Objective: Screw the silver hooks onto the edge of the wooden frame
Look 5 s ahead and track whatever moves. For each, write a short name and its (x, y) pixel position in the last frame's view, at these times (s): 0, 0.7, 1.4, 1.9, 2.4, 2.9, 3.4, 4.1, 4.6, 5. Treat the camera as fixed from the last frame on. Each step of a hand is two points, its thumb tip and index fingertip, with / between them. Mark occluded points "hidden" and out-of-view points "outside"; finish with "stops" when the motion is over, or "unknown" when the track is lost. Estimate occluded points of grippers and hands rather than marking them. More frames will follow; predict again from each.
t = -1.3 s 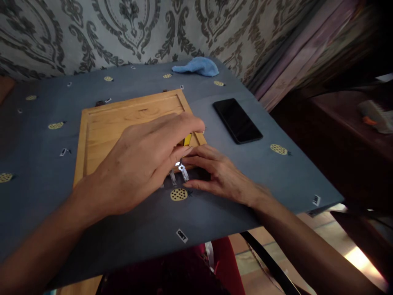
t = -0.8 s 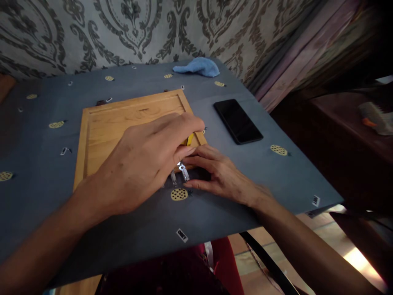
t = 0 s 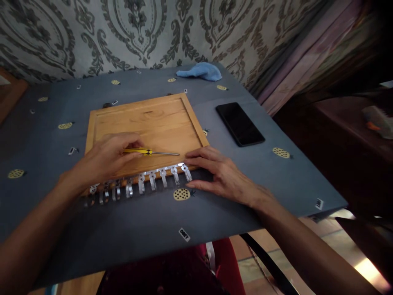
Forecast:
small silver screw: hidden hidden hidden (73, 149) (125, 151) hidden hidden hidden hidden hidden
left hand: (142, 151)/(142, 150) (47, 139)/(54, 138) unknown
right hand: (187, 185)/(182, 165) (194, 176)/(183, 162) (189, 182)/(182, 164) stops

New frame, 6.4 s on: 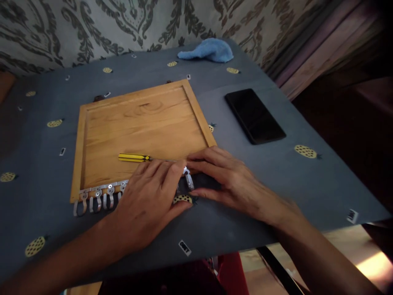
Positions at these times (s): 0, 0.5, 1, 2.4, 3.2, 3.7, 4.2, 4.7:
yellow and black screwdriver: (147, 158) (147, 158) (147, 158) (243, 144) (227, 153) (223, 159) (219, 154) (223, 143)
left hand: (186, 197)/(185, 166) (191, 189)/(185, 155) (191, 189)/(184, 171) (189, 188)/(183, 175) (189, 188)/(182, 177) (189, 188)/(183, 174) (190, 189)/(184, 174) (200, 158)/(199, 129)
right hand: (191, 194)/(183, 167) (192, 191)/(182, 168) (175, 140)/(165, 138) (249, 121)/(245, 103) (225, 139)/(222, 117) (216, 155)/(213, 126) (200, 165)/(199, 152) (194, 166)/(202, 169)

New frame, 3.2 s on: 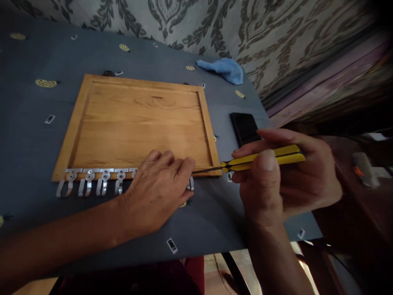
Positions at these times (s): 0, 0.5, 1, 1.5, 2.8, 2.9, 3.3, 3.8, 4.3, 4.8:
yellow and black screwdriver: (247, 163) (245, 168) (235, 162) (247, 154) (236, 152) (233, 146) (237, 146) (233, 144) (230, 145) (226, 146)
left hand: (188, 188)/(185, 176) (188, 188)/(187, 174) (188, 189)/(187, 174) (254, 162)/(251, 134) (248, 152)/(260, 150) (238, 149)/(262, 136) (241, 150)/(253, 145) (237, 145)/(248, 141) (246, 150)/(245, 148) (239, 149)/(241, 148)
right hand: (259, 150)/(263, 130) (251, 162)/(256, 136) (219, 168)/(225, 156) (213, 168)/(219, 173) (184, 192)/(185, 174) stops

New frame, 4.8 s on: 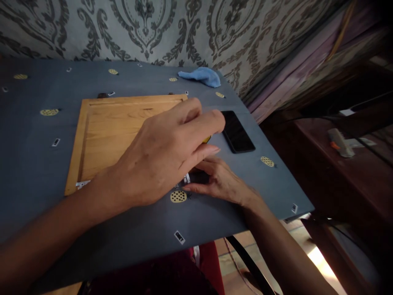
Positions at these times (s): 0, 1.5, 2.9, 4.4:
yellow and black screwdriver: (206, 141) (203, 138) (196, 149) (196, 149)
left hand: (211, 141)/(214, 140) (204, 141)/(213, 134) (195, 148)/(215, 147) (201, 150)/(207, 121)
right hand: (182, 188)/(181, 171) (181, 187)/(179, 168) (181, 187)/(179, 169) (179, 160)/(183, 123)

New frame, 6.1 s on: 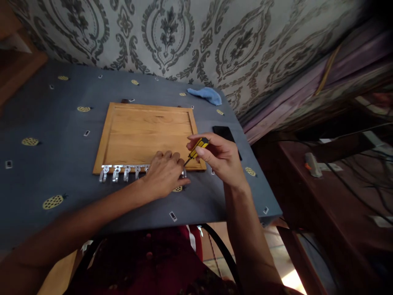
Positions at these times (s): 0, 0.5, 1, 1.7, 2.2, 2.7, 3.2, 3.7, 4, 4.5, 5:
yellow and black screwdriver: (195, 152) (193, 151) (209, 147) (198, 150) (197, 153) (195, 152) (199, 150) (197, 152) (197, 153) (214, 145) (200, 149)
right hand: (194, 149)/(188, 141) (191, 151)/(192, 148) (214, 137)/(213, 142) (197, 143)/(200, 148) (196, 157)/(193, 152) (185, 153)/(198, 155) (194, 147)/(200, 151) (191, 153)/(193, 150) (193, 157)/(191, 151) (208, 138)/(211, 147) (192, 145)/(200, 153)

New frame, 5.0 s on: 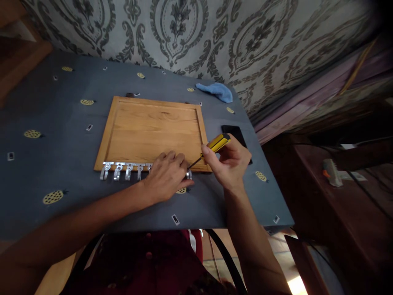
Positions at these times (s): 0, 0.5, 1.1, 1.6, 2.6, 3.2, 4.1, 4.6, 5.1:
right hand: (200, 146)/(209, 154) (200, 153)/(200, 149) (193, 159)/(199, 157) (207, 145)/(210, 150) (202, 158)/(198, 150) (194, 155)/(200, 158) (198, 152)/(201, 156) (200, 161)/(198, 161) (192, 154)/(195, 155)

